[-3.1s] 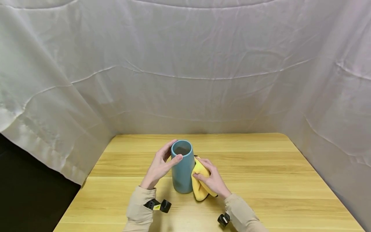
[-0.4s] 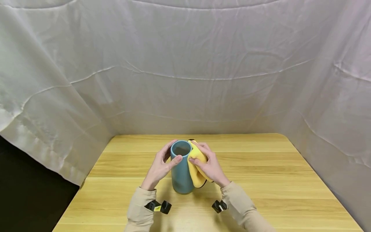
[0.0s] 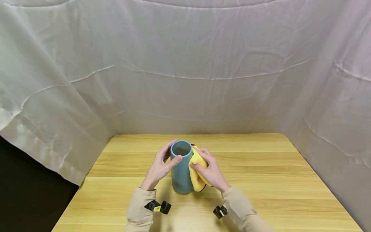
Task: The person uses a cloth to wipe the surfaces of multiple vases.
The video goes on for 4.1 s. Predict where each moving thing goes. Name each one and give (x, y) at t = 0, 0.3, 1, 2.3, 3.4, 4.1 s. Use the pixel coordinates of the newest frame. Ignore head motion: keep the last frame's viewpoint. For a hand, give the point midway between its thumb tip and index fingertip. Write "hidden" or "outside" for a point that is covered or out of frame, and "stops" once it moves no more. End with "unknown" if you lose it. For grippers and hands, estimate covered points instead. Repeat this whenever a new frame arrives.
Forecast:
yellow cloth: (198, 169) (200, 177) (199, 172) (200, 177) (200, 174) (200, 169)
right hand: (192, 155) (194, 164) (193, 158) (194, 164) (193, 161) (192, 155)

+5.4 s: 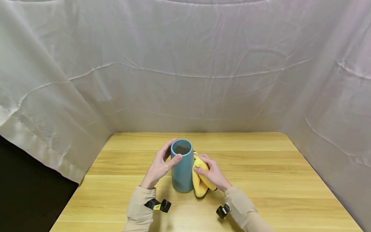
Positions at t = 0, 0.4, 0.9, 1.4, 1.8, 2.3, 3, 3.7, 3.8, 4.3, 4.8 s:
yellow cloth: (201, 174) (199, 162) (200, 164) (201, 175) (201, 175) (201, 175) (199, 175) (197, 162) (196, 162) (199, 175) (205, 174)
right hand: (194, 160) (191, 149) (192, 152) (193, 162) (194, 162) (195, 161) (194, 161) (190, 147) (190, 147) (192, 160) (201, 160)

